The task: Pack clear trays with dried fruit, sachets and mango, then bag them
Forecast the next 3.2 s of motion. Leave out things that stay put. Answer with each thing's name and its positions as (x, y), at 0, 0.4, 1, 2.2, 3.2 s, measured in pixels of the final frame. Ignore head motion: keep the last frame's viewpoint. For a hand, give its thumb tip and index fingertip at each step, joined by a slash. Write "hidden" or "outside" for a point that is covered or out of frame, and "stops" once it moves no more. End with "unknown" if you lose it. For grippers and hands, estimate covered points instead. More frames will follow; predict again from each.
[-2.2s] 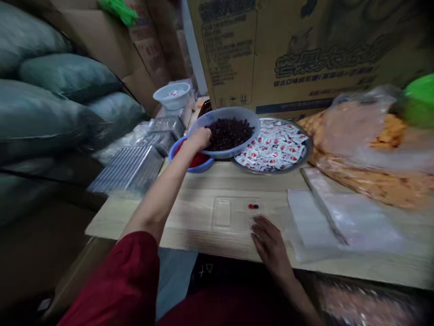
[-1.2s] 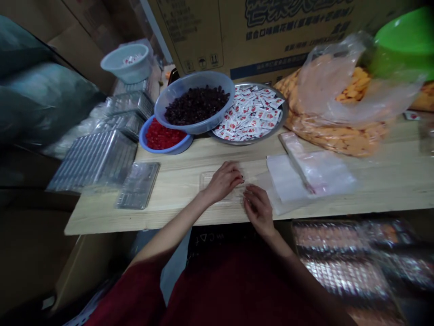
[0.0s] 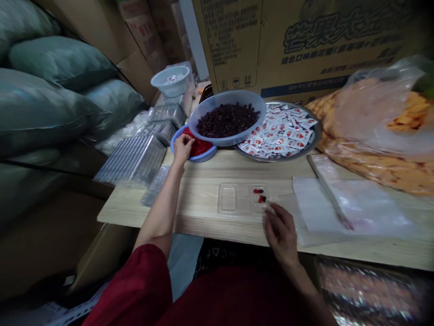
white and red sachet: hidden hidden hidden (250, 149) (242, 188)
white and red sachet: hidden hidden hidden (288, 148) (244, 201)
red dried fruit pieces: hidden (200, 144) (254, 203) (257, 205) (257, 205)
left hand: (194, 141)/(192, 142) (204, 147)/(202, 145) (261, 204)/(261, 204) (256, 148)/(254, 151) (247, 192)/(247, 190)
right hand: (268, 221)/(266, 212) (269, 222)/(266, 213) (274, 221)/(269, 212) (287, 152)/(286, 148) (250, 201)/(251, 197)

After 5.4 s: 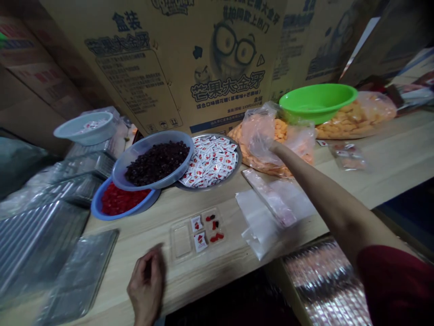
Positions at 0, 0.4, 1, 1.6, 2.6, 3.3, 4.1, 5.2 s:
white and red sachet: (201, 241) (201, 241) (201, 241) (201, 241) (201, 241) hidden hidden (202, 250)
orange mango piece: hidden (282, 130) (191, 229) (185, 230) (178, 229) (178, 229) (178, 229) (186, 236)
orange mango piece: hidden hidden hidden hidden (280, 132) (169, 253) (163, 251) (185, 251)
red dried fruit pieces: (217, 237) (217, 237) (217, 237) (217, 237) (217, 237) (217, 237) hidden (216, 249)
left hand: (157, 259)/(156, 253) (155, 259)/(154, 253) (182, 235)/(179, 226) (176, 240)/(178, 230) (171, 253)/(172, 243) (141, 260)/(145, 252) (201, 253)/(199, 228) (99, 266)/(98, 274)

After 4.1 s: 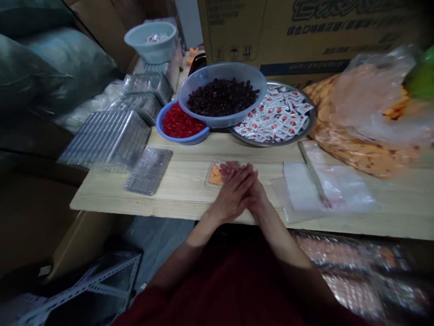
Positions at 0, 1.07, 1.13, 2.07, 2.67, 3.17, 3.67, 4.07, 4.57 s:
clear compartment tray: (231, 177) (237, 185) (238, 188) (243, 192) (243, 192) (239, 185) (241, 193) (245, 198) (239, 194)
clear tray lid: hidden (150, 169) (149, 169) (233, 172) (244, 191) (239, 184) (240, 192) (244, 197) (238, 193)
white and red sachet: hidden (240, 178) (241, 181) (244, 184) (244, 184) (240, 178) (241, 185) (244, 189) (237, 186)
white and red sachet: hidden (238, 193) (239, 196) (242, 199) (242, 199) (238, 192) (241, 199) (246, 206) (242, 200)
orange mango piece: (216, 170) (223, 177) (225, 181) (228, 183) (228, 183) (225, 178) (226, 187) (228, 192) (222, 193)
orange mango piece: (215, 178) (222, 188) (223, 191) (227, 194) (227, 194) (222, 188) (224, 198) (229, 206) (226, 206)
red dried fruit pieces: hidden (251, 198) (252, 201) (258, 204) (258, 204) (253, 198) (256, 203) (262, 208) (261, 198)
left hand: (248, 194)/(253, 173) (161, 170)/(159, 175) (159, 171)/(158, 175) (217, 185)/(214, 173) (228, 192)/(230, 175) (219, 170)/(221, 166) (222, 185)/(216, 187) (234, 196)/(231, 192) (230, 195)/(227, 190)
right hand: (250, 166)/(227, 167) (242, 200)/(239, 172) (244, 203)/(241, 175) (258, 188)/(258, 174) (270, 188)/(272, 190) (262, 191)/(265, 182) (261, 194)/(261, 181) (264, 197)/(265, 184) (282, 204)/(287, 198)

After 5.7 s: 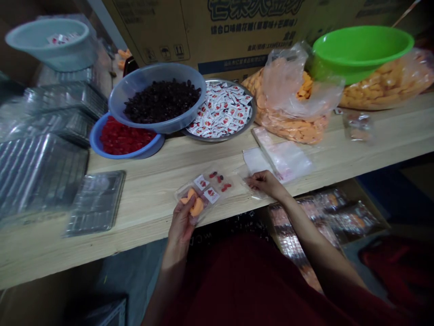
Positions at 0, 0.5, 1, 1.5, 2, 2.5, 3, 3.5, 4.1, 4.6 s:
clear compartment tray: (205, 189) (220, 188) (227, 193) (227, 195) (231, 191) (238, 188) (256, 180) (268, 188) (280, 192) (334, 234)
clear tray lid: (205, 188) (220, 187) (227, 192) (227, 194) (231, 190) (237, 187) (255, 180) (266, 187) (276, 189) (326, 228)
small clear plastic bag: (259, 174) (256, 173) (256, 173) (254, 174) (253, 173) (256, 174) (261, 178) (266, 188) (277, 191) (331, 233)
white and red sachet: (202, 183) (216, 181) (223, 188) (224, 189) (227, 184) (234, 182) (254, 174) (269, 181) hidden hidden
white and red sachet: (211, 195) (226, 193) (232, 201) (233, 202) (235, 198) (243, 194) (256, 195) (271, 196) hidden hidden
orange mango piece: (189, 196) (202, 194) (209, 200) (209, 200) (212, 195) (221, 192) (241, 185) (252, 187) hidden hidden
orange mango piece: (197, 207) (211, 206) (217, 212) (217, 213) (219, 207) (229, 204) (245, 196) (255, 196) hidden hidden
dark dried fruit piece: (221, 177) (234, 175) (241, 183) (243, 183) (246, 181) hidden hidden hidden hidden hidden
red dried fruit pieces: (226, 187) (240, 184) (245, 193) (246, 194) (247, 192) (259, 192) (271, 193) (285, 193) hidden hidden
left hand: (197, 195)/(194, 193) (211, 194)/(207, 190) (218, 202)/(212, 193) (218, 202)/(212, 194) (221, 197)/(215, 188) (229, 193)/(225, 190) unknown
right hand: (246, 181)/(252, 188) (252, 182)/(251, 184) (252, 177)/(253, 180) (246, 174)/(247, 177) (247, 165)/(248, 172) (259, 185)/(256, 187) (254, 195)/(250, 200) (241, 214)/(236, 210) (297, 209)/(291, 200) (332, 247)/(331, 213)

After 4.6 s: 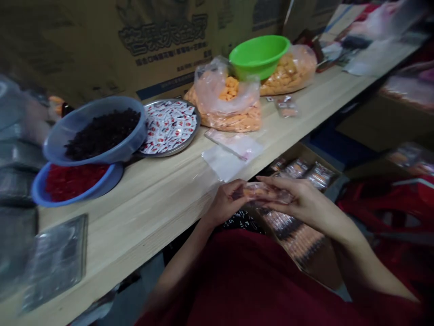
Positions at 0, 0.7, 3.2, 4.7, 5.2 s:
clear compartment tray: (261, 192) (324, 234) hidden hidden hidden
clear tray lid: (261, 191) (324, 233) hidden hidden hidden
small clear plastic bag: (261, 192) (324, 234) hidden hidden hidden
left hand: (253, 198)/(255, 193) (319, 237)/(319, 230) (256, 213)/(248, 210) (250, 214)/(243, 210) (251, 214)/(244, 211)
right hand: (266, 203)/(259, 178) (327, 243)/(321, 240) (320, 218)/(322, 216) unknown

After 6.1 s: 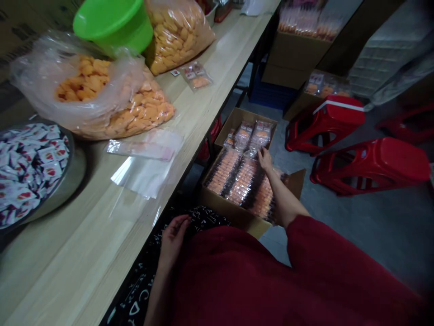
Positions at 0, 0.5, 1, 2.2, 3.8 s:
left hand: (188, 221)/(187, 217) (184, 220)/(184, 217) (183, 219)/(183, 216) (97, 304)/(96, 281) unknown
right hand: (257, 153)/(258, 150) (246, 162)/(249, 159) unknown

